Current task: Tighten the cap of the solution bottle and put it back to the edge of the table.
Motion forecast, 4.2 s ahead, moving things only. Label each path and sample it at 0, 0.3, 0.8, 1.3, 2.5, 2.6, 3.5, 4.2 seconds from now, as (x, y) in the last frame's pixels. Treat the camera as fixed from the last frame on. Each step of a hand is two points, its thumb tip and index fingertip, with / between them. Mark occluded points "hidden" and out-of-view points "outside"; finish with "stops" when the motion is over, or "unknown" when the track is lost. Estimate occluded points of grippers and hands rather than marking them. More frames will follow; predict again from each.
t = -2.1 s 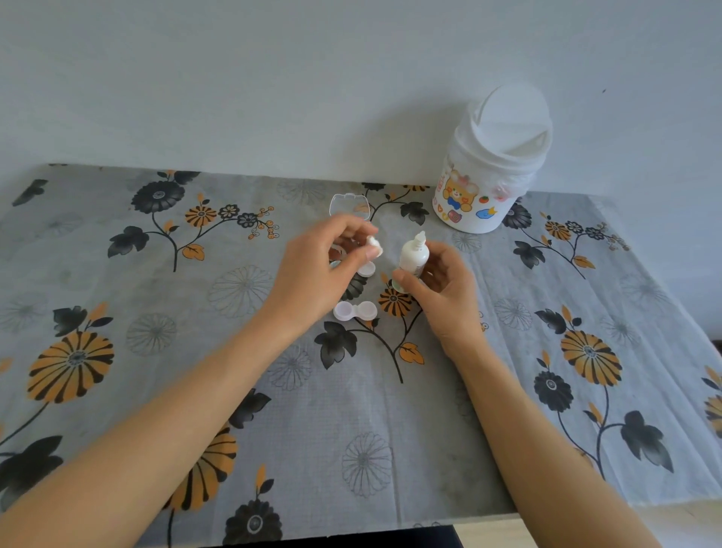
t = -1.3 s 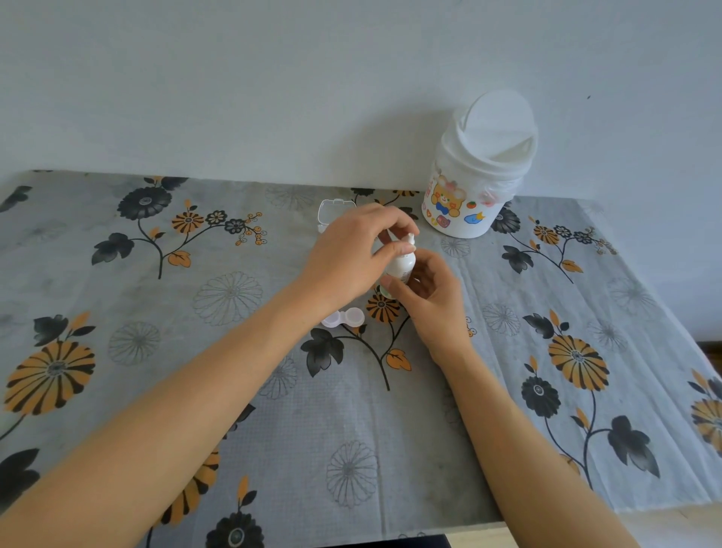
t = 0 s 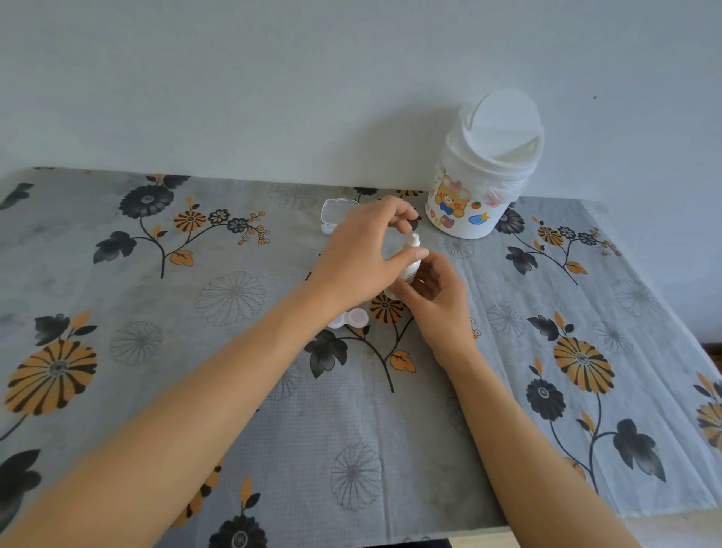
white solution bottle: (410, 266) (412, 263) (410, 266) (410, 268) (409, 268) (409, 269) (404, 265) (409, 196)
small white bottle cap: (413, 241) (414, 242) (412, 242) (412, 242) (413, 242) (413, 242) (413, 243) (416, 174)
left hand: (425, 247)/(415, 214) (415, 249)/(420, 218) (424, 252)/(416, 216) (426, 250)/(416, 218) (428, 251)/(412, 238) (425, 250)/(414, 241) (357, 250)/(362, 229) (319, 267)/(327, 252)
right hand: (391, 277)/(402, 256) (393, 279)/(402, 256) (393, 280)/(401, 258) (392, 280)/(401, 257) (392, 279)/(401, 255) (392, 279)/(401, 255) (388, 279)/(401, 255) (397, 207)/(409, 190)

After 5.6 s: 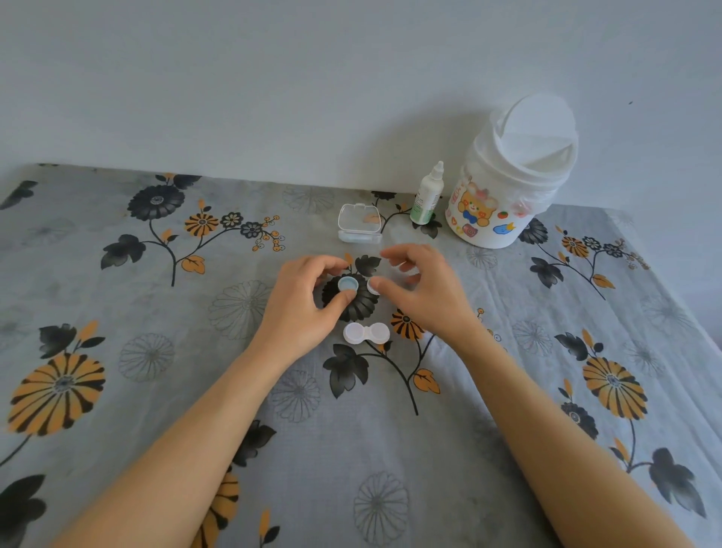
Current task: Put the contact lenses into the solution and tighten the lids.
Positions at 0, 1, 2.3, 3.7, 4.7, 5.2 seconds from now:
blue lens case lid: (347, 285) (345, 276) (339, 292) (355, 322) stops
white lens case lid: (373, 286) (380, 277) (387, 309) (382, 324) stops
left hand: (352, 291)/(348, 265) (349, 283)/(346, 269) (343, 295)/(349, 280) (362, 332)/(358, 313) stops
right hand: (374, 278)/(381, 253) (378, 282)/(383, 273) (386, 315)/(382, 296) (381, 334)/(381, 315) (380, 334)/(381, 297) (378, 334)/(380, 287)

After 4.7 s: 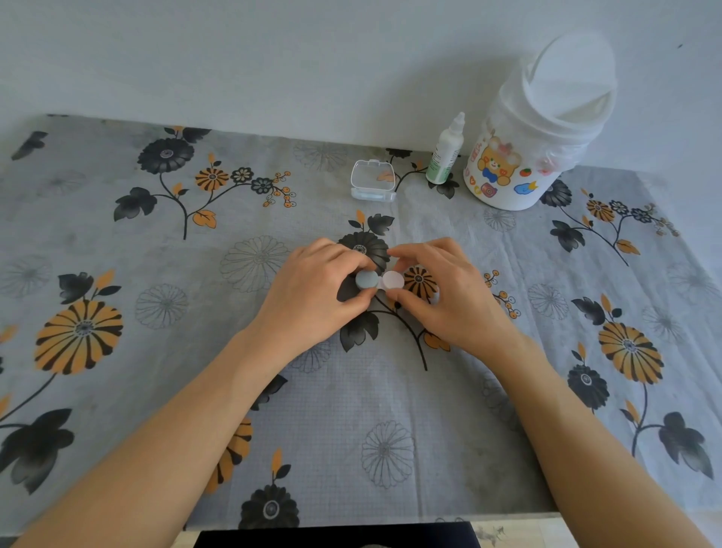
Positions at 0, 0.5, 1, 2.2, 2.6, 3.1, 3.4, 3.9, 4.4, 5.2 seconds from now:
right hand: (391, 292)/(393, 255) (389, 291)/(392, 244) (386, 291)/(395, 242) (390, 294)/(394, 253) (393, 290)/(391, 273) stops

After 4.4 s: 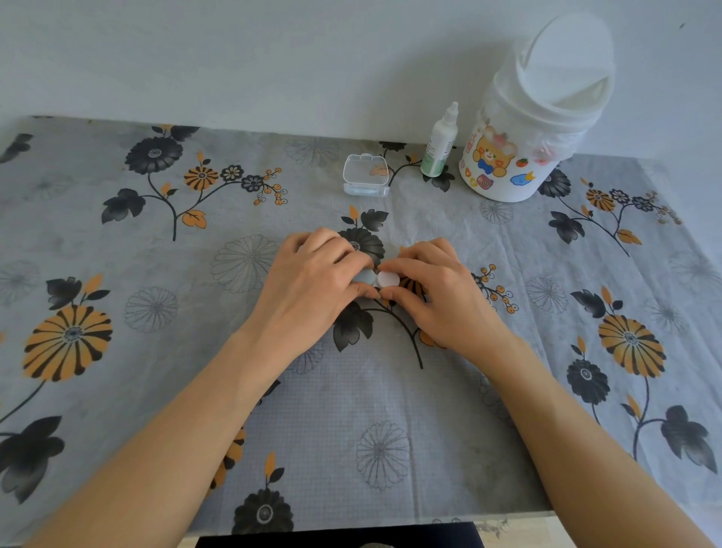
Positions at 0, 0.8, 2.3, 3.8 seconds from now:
left hand: (373, 284)/(360, 265) (371, 284)/(366, 254) (347, 301)/(372, 251) (370, 289)/(358, 268)

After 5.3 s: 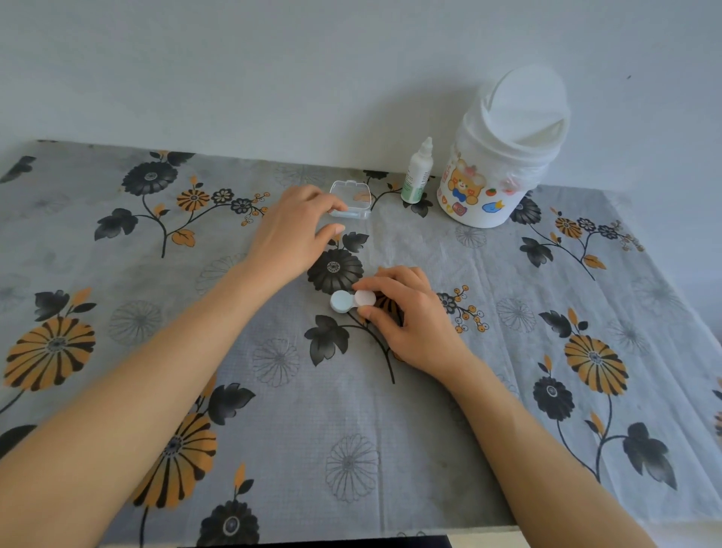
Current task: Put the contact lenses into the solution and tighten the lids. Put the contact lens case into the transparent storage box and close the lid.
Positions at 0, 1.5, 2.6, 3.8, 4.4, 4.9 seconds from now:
blue lens case lid: (342, 301) (347, 301) (346, 311) (342, 300) (341, 277) (343, 273)
white lens case lid: (364, 298) (372, 299) (370, 309) (366, 299) (365, 279) (364, 275)
white contact lens case base: (353, 304) (360, 304) (358, 314) (354, 304) (352, 282) (354, 279)
transparent hinged storage box: (351, 200) (351, 252) (359, 264) (351, 257) stops
left hand: (341, 222)/(341, 205) (342, 279)/(339, 274) (338, 268)/(337, 271) (333, 289)/(333, 285) (327, 283)/(328, 279) (326, 283)/(327, 280)
right hand: (365, 309)/(360, 287) (371, 309)/(365, 289) (368, 317)/(364, 298) (365, 307)/(360, 288) (364, 288)/(363, 270) (367, 283)/(361, 262)

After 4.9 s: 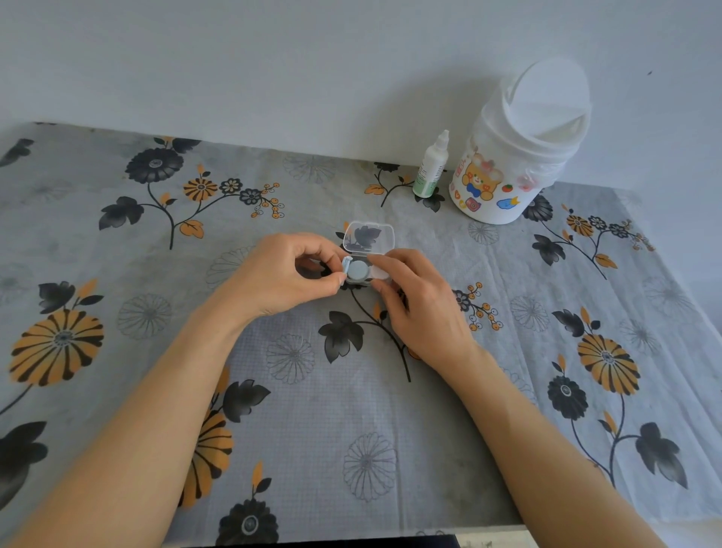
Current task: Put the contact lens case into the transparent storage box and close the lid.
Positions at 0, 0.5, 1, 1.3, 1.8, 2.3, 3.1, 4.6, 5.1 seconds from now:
small pale blue lens tweezers: (345, 264) (345, 265) (346, 265) (345, 266) (341, 257) (357, 264) (370, 260) (370, 269) (371, 267)
left hand: (341, 279)/(343, 276) (342, 280)/(342, 276) (341, 280)/(343, 277) (342, 282)/(343, 276) (337, 270)/(338, 266) (359, 280)/(352, 268) (366, 274)/(361, 244) (357, 273)/(360, 258) (356, 275)/(358, 259)
right hand: (383, 280)/(376, 257) (382, 281)/(380, 260) (383, 282)/(380, 265) (384, 283)/(379, 273) (377, 278)/(376, 256) (363, 270)/(364, 265) (378, 257)/(374, 264) (376, 273)/(385, 275) (386, 258)/(385, 260)

